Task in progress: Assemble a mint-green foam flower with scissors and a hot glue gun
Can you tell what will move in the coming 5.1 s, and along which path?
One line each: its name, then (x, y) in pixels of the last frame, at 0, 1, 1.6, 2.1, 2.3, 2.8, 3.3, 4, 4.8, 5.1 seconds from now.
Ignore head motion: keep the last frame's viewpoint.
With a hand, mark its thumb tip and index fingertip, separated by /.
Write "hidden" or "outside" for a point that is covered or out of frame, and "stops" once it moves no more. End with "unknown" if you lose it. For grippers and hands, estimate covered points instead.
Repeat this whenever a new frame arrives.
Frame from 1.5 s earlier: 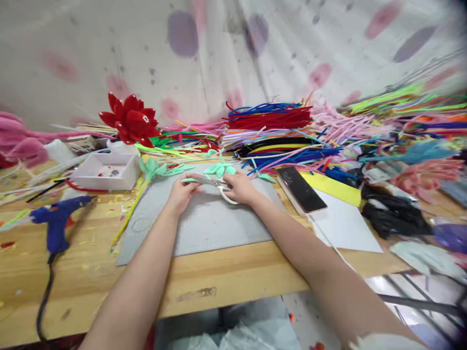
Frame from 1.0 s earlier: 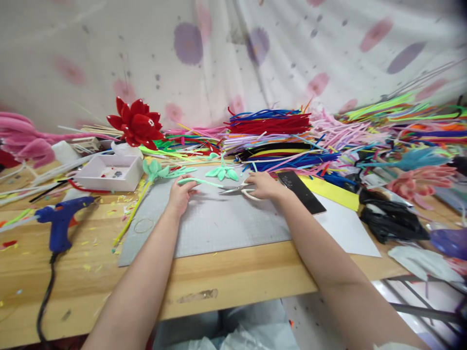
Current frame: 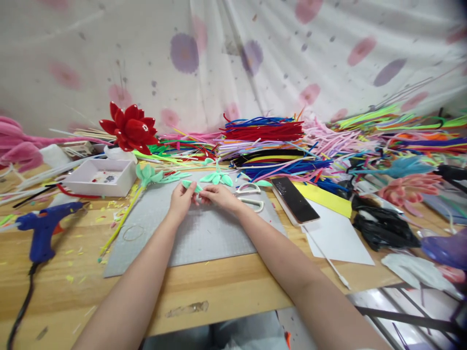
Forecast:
white-handled scissors: (243, 196) (241, 197) (238, 194) (221, 196) (217, 195) (207, 196) stops
left hand: (198, 182)/(194, 187) (195, 188)/(193, 186) (191, 185)/(186, 183) (188, 185)/(181, 184) (189, 184)/(186, 183) (190, 189)/(187, 184) stops
right hand: (198, 193)/(202, 199) (248, 196)/(243, 189) (242, 199)/(238, 193) (219, 204)/(226, 198) (214, 202)/(222, 197) (205, 204)/(216, 199) stops

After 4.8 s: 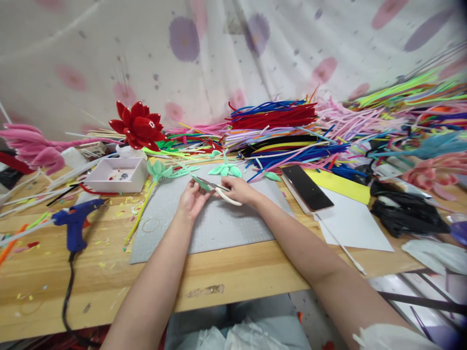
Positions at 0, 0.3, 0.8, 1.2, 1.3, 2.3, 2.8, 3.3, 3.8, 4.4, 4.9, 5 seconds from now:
white-handled scissors: (218, 189) (219, 188) (219, 189) (220, 188) (220, 189) (235, 189) (246, 187) stops
mint-green leaf with stem: (203, 184) (203, 183) (203, 184) (204, 183) (204, 184) (187, 180) (214, 181) (203, 183) (203, 184) (206, 181) (209, 176) (209, 173)
left hand: (201, 182)/(198, 178) (202, 181)/(197, 178) (202, 182)/(198, 178) (203, 182)/(200, 178) (203, 182)/(200, 178) (195, 179)/(191, 177) (211, 186)/(214, 180) (205, 179)/(202, 183) (209, 182)/(206, 186) (209, 177)/(210, 178) (213, 176)/(212, 181) (214, 173)/(211, 179)
right hand: (214, 195)/(226, 191) (215, 196)/(226, 191) (214, 195)/(227, 191) (215, 195)/(227, 191) (215, 195)/(227, 191) (244, 194)/(239, 187) (217, 185)/(219, 193) (206, 193)/(210, 198) (207, 194)/(211, 200) (209, 188)/(210, 189) (212, 180)/(214, 185) (213, 176)/(215, 181)

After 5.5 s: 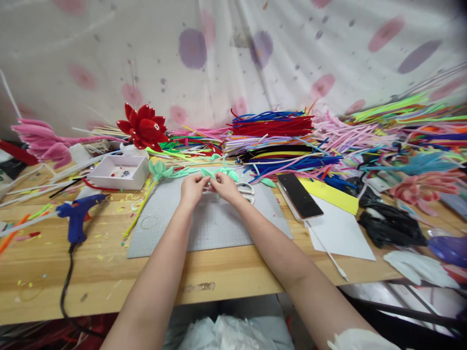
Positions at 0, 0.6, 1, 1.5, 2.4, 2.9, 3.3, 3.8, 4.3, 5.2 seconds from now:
left hand: (211, 177)/(207, 185) (207, 176)/(210, 178) (209, 174)/(212, 177) (207, 173)/(209, 177) (208, 172)/(210, 171) (209, 172)/(210, 171) (209, 168)/(210, 166) (218, 164)/(217, 171) (213, 163)/(217, 172) (219, 166)/(215, 174)

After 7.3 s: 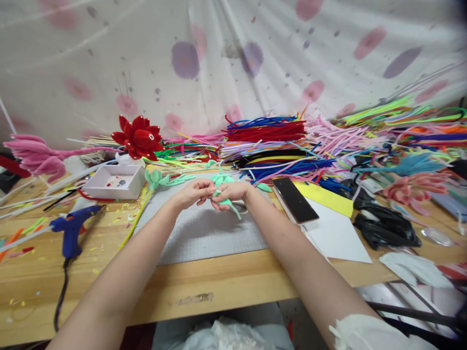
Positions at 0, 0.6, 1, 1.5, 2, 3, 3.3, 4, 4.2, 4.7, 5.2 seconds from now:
mint-green leaf with stem: (218, 194) (205, 180) (231, 158) (234, 159) (215, 169) (221, 163) (223, 161) hidden hidden hidden hidden
bunch of mint-green leaves: (222, 179) (222, 179) (222, 179) (224, 179) (217, 176) (205, 172) (201, 171) (182, 172) (179, 173) (167, 179) (176, 176)
mint-green leaf with stem: (264, 187) (264, 187) (264, 187) (264, 187) (264, 187) (264, 187) (264, 187) (230, 180) (219, 178) (189, 173) (199, 171)
left hand: (218, 189)/(210, 195) (200, 172)/(192, 180) (204, 172)/(204, 177) (208, 184)/(215, 178) (209, 182)/(216, 171) unknown
right hand: (213, 200)/(217, 211) (212, 186)/(208, 190) (236, 168)/(234, 177) (238, 174)/(234, 177) (222, 179)/(222, 185) unknown

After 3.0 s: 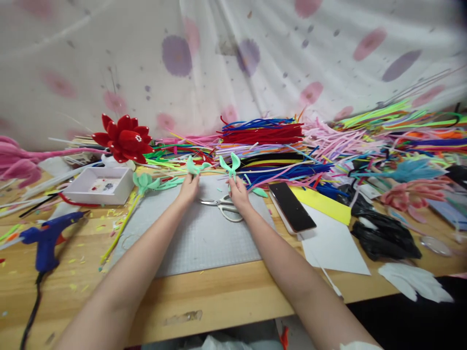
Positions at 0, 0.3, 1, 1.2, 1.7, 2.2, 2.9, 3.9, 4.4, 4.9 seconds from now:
bunch of mint-green leaves: (194, 180) (191, 179) (171, 180) (168, 181) (158, 188) (167, 185) (174, 184) (176, 184) (172, 185) (169, 183)
mint-green leaf with stem: (260, 193) (260, 193) (224, 186) (212, 184) (180, 178) (191, 177) (196, 180) (198, 177) hidden hidden
small mint-green leaf: (204, 166) (204, 166) (204, 166) (204, 166) (204, 166) (204, 166) (204, 166) (204, 166) (204, 166) (196, 162)

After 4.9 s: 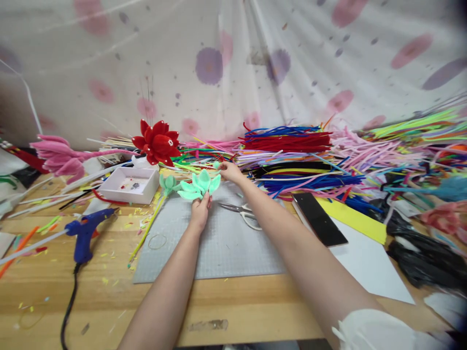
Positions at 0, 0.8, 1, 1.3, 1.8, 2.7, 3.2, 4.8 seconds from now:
bunch of mint-green leaves: (200, 186) (199, 189) (200, 189) (200, 188) (198, 188) (206, 189) (205, 189) (211, 197)
small mint-green leaf: (217, 165) (232, 185) (240, 187) (237, 184) (236, 182) (224, 186) (224, 186) hidden
left hand: (211, 190)/(209, 197) (218, 195)/(214, 198) (219, 195)/(217, 198) (216, 192)/(215, 196) (213, 191)/(211, 190) (218, 194)/(219, 197) (220, 194)/(218, 198) (213, 190)/(214, 199)
right hand: (220, 174)/(218, 170) (233, 197)/(229, 196) (234, 194)/(228, 195) (231, 191)/(225, 198) (230, 187)/(222, 187) (219, 192)/(217, 200) (225, 188)/(223, 190) (229, 185)/(227, 191)

